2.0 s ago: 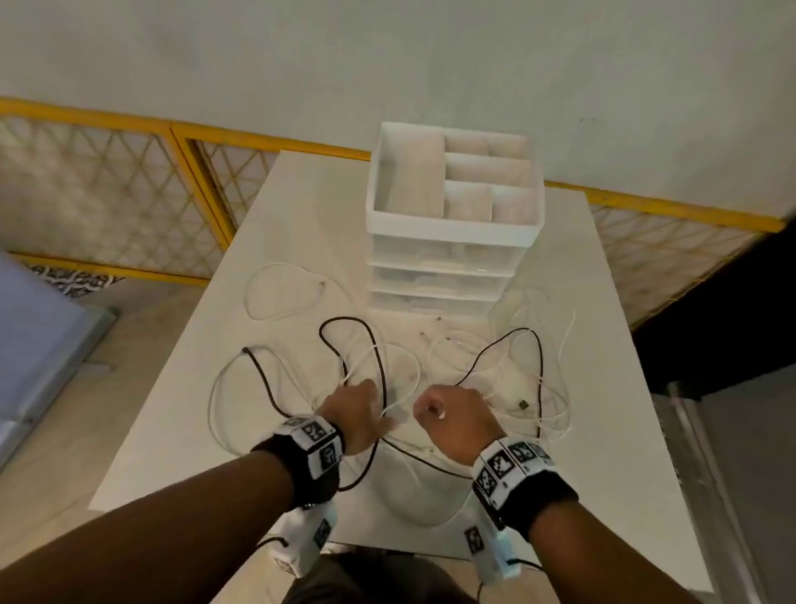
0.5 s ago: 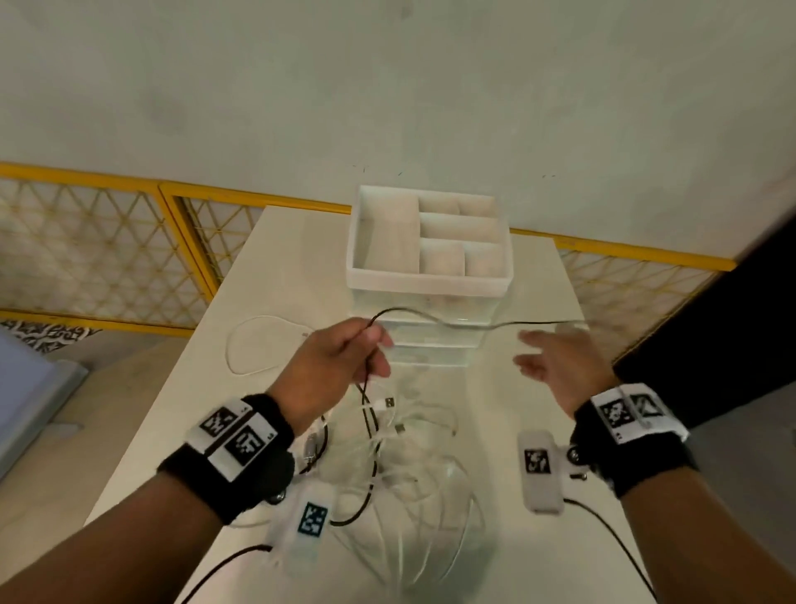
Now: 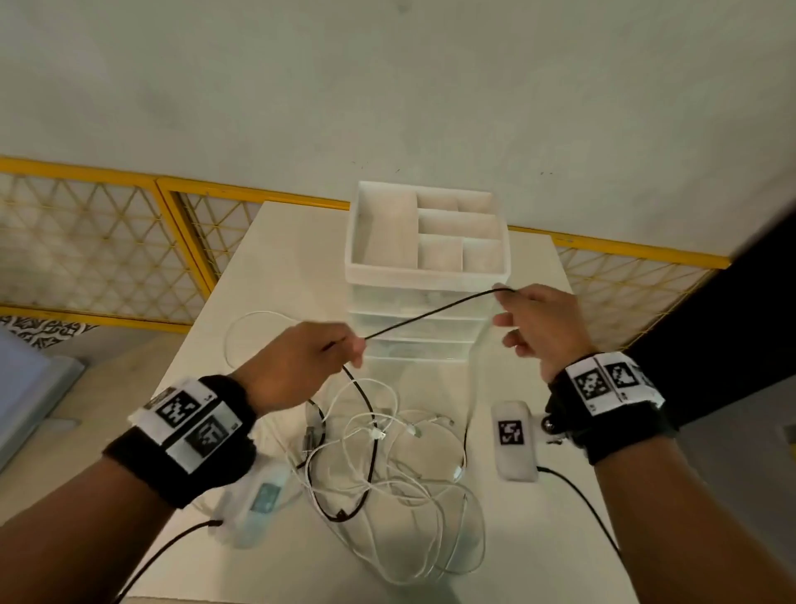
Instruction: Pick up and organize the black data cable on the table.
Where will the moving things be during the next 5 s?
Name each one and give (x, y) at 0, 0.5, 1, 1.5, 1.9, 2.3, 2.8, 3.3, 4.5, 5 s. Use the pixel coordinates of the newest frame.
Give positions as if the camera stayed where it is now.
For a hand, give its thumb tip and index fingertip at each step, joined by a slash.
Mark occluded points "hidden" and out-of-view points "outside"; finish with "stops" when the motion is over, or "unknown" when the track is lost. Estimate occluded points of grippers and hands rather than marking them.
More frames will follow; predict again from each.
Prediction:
thin black cable: (435, 311) (424, 375) (380, 327) (396, 357) (415, 360) (448, 367) (430, 362) (430, 360) (432, 335) (432, 325)
white data cable: hidden (408, 426) (373, 342) (415, 282) (498, 282) (466, 404) (481, 304) (494, 348) hidden hidden
left hand: (362, 337)/(360, 367) (304, 378)/(311, 399) (360, 357)/(370, 373) (293, 284)/(301, 323) (329, 340)/(334, 377) (429, 346)/(413, 339) (379, 373)/(366, 389) (341, 317)/(346, 349) (359, 377)/(375, 383) (353, 407)/(381, 400)
right hand: (490, 288)/(498, 306) (422, 440)/(425, 419) (388, 340)/(374, 346) (522, 300)/(523, 309) (612, 218)/(601, 217) (474, 242)/(457, 257) (610, 276)/(588, 258) (548, 332)/(551, 278) (441, 341)/(453, 349) (448, 322)/(451, 319)

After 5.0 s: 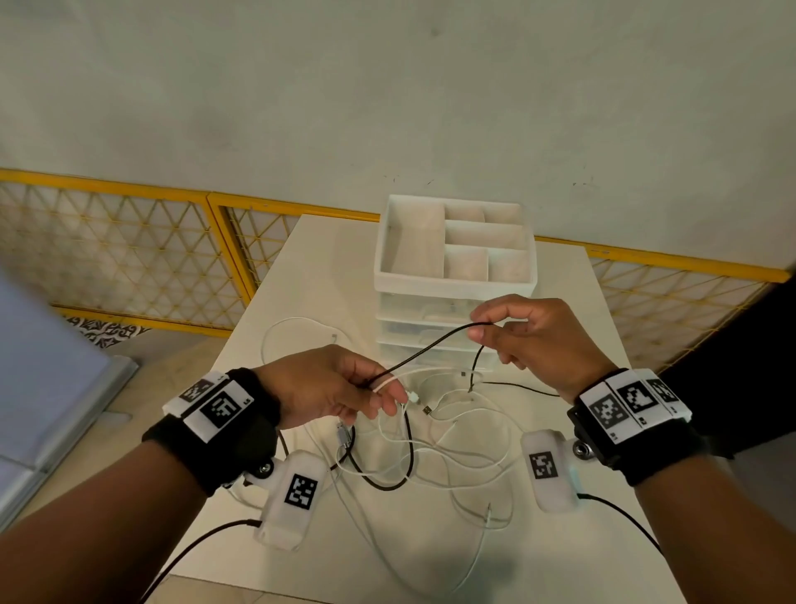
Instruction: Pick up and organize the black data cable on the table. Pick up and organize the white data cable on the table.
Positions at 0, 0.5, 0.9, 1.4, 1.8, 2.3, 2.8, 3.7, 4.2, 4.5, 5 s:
thin black cable: (454, 331) (465, 353) (472, 373) (546, 362) (483, 351) (470, 360) (473, 338) (482, 277) (509, 382) (501, 372) (488, 340)
white data cable: hidden (440, 341) (431, 335) (420, 328) (468, 304) (491, 296) (448, 320) (462, 298) (524, 343) (501, 369) (465, 322)
left hand: (377, 407)/(404, 402) (368, 314)/(346, 350) (348, 372)/(345, 394) (391, 340)/(393, 362) (381, 328)/(381, 350) (351, 308)/(340, 340) (412, 330)/(416, 346) (288, 227)/(301, 227) (370, 291)/(379, 312) (429, 295)/(437, 319) (361, 254)/(365, 298)
right hand: (470, 329)/(474, 326) (512, 377)/(520, 384) (520, 390)/(532, 338) (438, 357)/(426, 357) (506, 305)/(524, 313) (609, 242)/(607, 246) (460, 349)/(454, 306) (592, 336)/(602, 373) (590, 289)/(611, 237) (519, 338)/(520, 278) (548, 383)/(559, 396)

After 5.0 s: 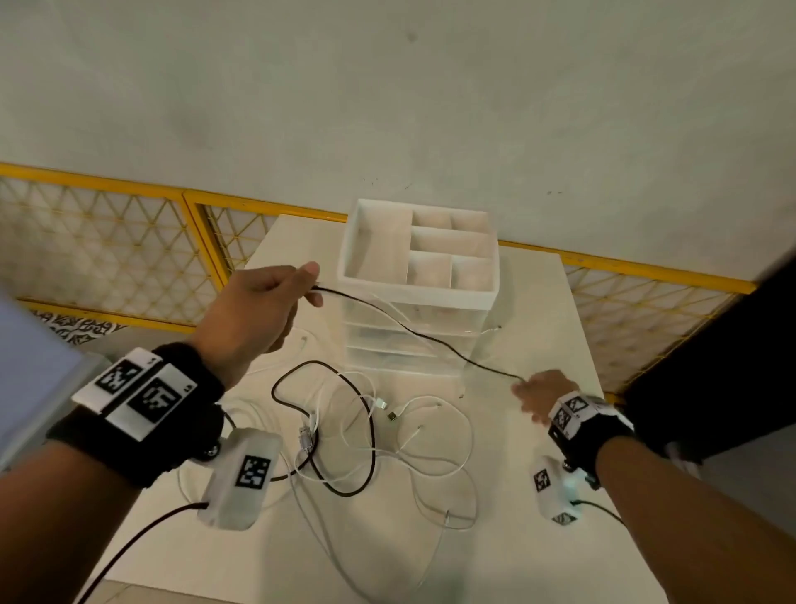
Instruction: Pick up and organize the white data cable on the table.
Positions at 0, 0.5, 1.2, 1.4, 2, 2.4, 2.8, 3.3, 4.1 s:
thin black cable: (448, 347) (449, 361) (403, 320) (406, 302) (393, 285) (430, 379) (434, 376) (417, 375) (416, 381)
white data cable: (417, 330) (429, 371) (383, 281) hidden hidden hidden hidden hidden hidden
white data cable: (442, 436) (442, 436) (394, 342) (387, 286) (404, 301) (404, 253) (448, 292) (489, 270) (489, 297)
left hand: (312, 260)/(317, 305) (332, 356)/(334, 375) (349, 287)/(354, 311) (356, 294)/(358, 322) (281, 207)/(291, 240) (404, 351)/(390, 361) (326, 351)/(306, 362) (380, 330)/(379, 291) (317, 299)/(298, 322)
right hand: (511, 390)/(521, 403) (527, 353)/(536, 309) (418, 365)/(404, 370) (433, 309)/(418, 310) (436, 372)/(435, 391) (406, 231)/(386, 258) (540, 229)/(528, 259) (438, 276)/(441, 260) (584, 216)/(590, 182)

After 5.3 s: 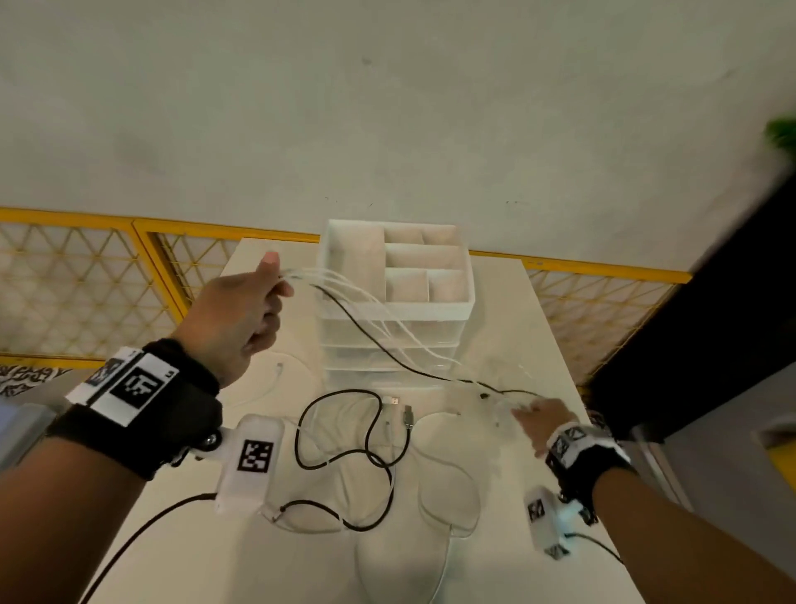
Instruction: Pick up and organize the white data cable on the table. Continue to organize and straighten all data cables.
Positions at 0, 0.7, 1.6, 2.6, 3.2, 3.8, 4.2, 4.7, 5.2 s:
thin black cable: (417, 371) (438, 382) (426, 396) (420, 402) (414, 389) (399, 385) (407, 398) (410, 386) (413, 378)
white data cable: (410, 334) (456, 386) (449, 389) hidden hidden hidden hidden hidden hidden
white data cable: (450, 479) (450, 479) (450, 479) (449, 321) (381, 338) (468, 354) (485, 383) (396, 377) (419, 409)
left hand: (276, 252)/(289, 292) (349, 359)/(348, 392) (332, 406)/(327, 429) (342, 385)/(342, 408) (354, 353)/(367, 373) (304, 341)/(319, 363) (316, 328)/(336, 360) (361, 357)/(359, 395) (312, 418)/(309, 439)
right hand: (516, 411)/(520, 416) (496, 354)/(496, 316) (458, 455)/(466, 430) (545, 280)/(547, 261) (400, 320)/(403, 319) (507, 330)/(505, 347) (503, 365)/(506, 317) (413, 411)/(436, 417) (441, 414)/(446, 370)

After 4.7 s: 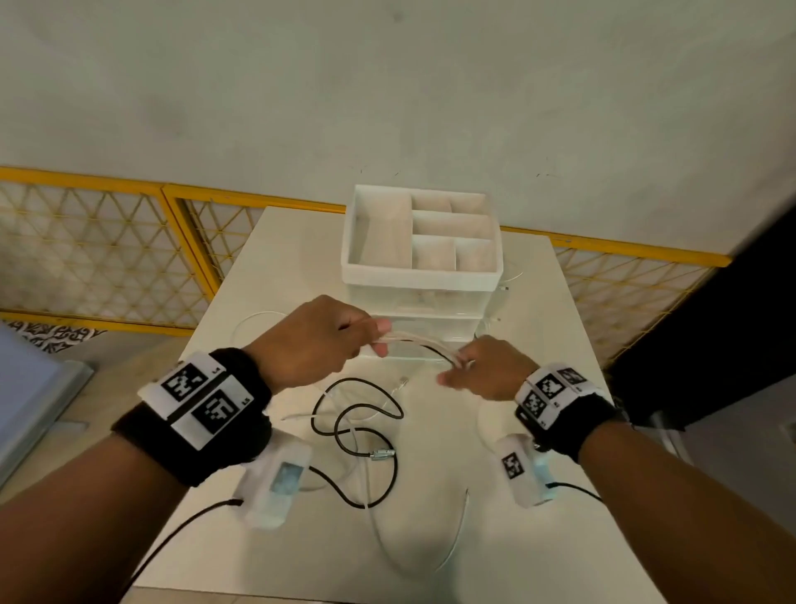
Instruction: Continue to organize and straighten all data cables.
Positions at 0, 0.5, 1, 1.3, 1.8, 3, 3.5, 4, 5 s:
thin black cable: (435, 351) (438, 344) (445, 351) (420, 353) (421, 341) (432, 366) (409, 366) (436, 332) (438, 370)
thick black cable: (361, 433) (361, 433) (342, 434) (382, 341) (464, 323) (489, 299) (413, 360) (441, 337) (445, 352)
white data cable: (423, 340) (444, 373) (473, 373) (449, 379) (444, 380) (457, 382) hidden hidden (462, 387)
thick white cable: (371, 517) (371, 517) (371, 517) (371, 517) (371, 517) (371, 517) (371, 517) (371, 517) (387, 440)
left hand: (389, 317)/(386, 355) (337, 378)/(334, 397) (316, 311)/(322, 330) (348, 301)/(351, 327) (302, 267)/(326, 280) (346, 311)/(335, 328) (375, 280)/(377, 330) (348, 335)/(343, 373) (359, 284)/(350, 310)
right hand: (436, 378)/(458, 384) (462, 382)/(469, 341) (366, 369)/(371, 384) (424, 255)/(426, 275) (497, 333)/(498, 368) (562, 173)/(549, 151) (425, 345)/(420, 272) (500, 329)/(498, 332) (393, 482)/(404, 470)

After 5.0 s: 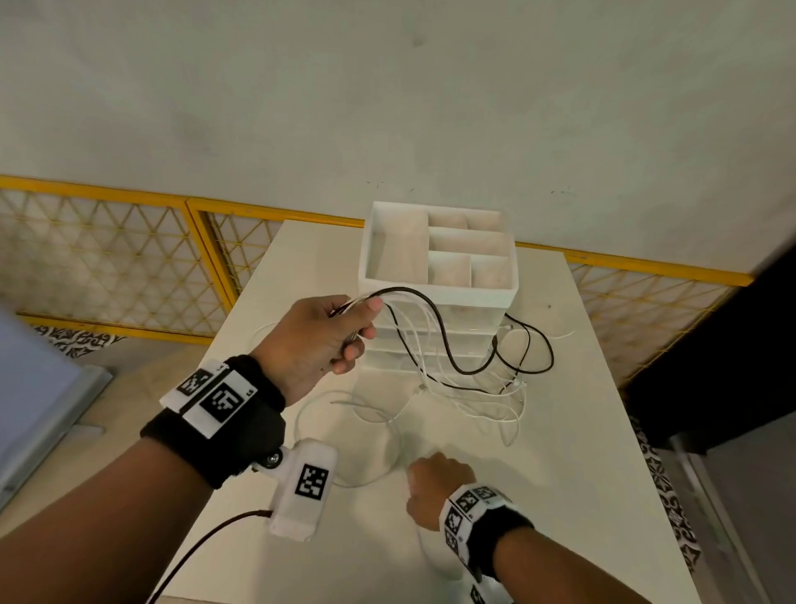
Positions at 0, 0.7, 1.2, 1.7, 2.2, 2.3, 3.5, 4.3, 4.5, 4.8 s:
thin black cable: (454, 386) (451, 400) (446, 405) (446, 401) (450, 406) (449, 411) (428, 345) (431, 397) stops
thick black cable: (463, 370) (457, 386) (455, 393) (439, 399) (447, 399) (447, 405) (440, 345) (442, 383) (439, 389) (443, 394)
white data cable: (479, 405) (482, 419) (465, 424) (458, 421) (462, 428) (462, 431) (478, 400) (471, 410) (475, 414) (479, 412)
thick white cable: (400, 455) (374, 419) (494, 233) (442, 295) (458, 307) (471, 311) (428, 353) (416, 374) (415, 383) (429, 391)
thin white cable: (268, 337) (268, 337) (268, 337) (268, 337) (268, 337) (268, 337) (268, 337) (268, 337) (272, 349) (348, 404)
left hand: (377, 300)/(368, 324) (378, 321)/(370, 348) (365, 342)/(351, 365) (373, 334)/(355, 361) (382, 343)/(366, 365) (372, 354)/(358, 375) (380, 357)/(330, 389) (361, 353)/(337, 377) (354, 362)/(331, 384) (356, 362)/(339, 387)
right hand: (405, 498)/(416, 486) (395, 447)/(394, 451) (543, 212)/(535, 218) (477, 338)/(475, 282) (511, 263)/(514, 271) (551, 259)/(551, 268) (458, 359)/(475, 371) (386, 436)/(397, 440) (420, 451)/(427, 434) (418, 457)/(423, 460)

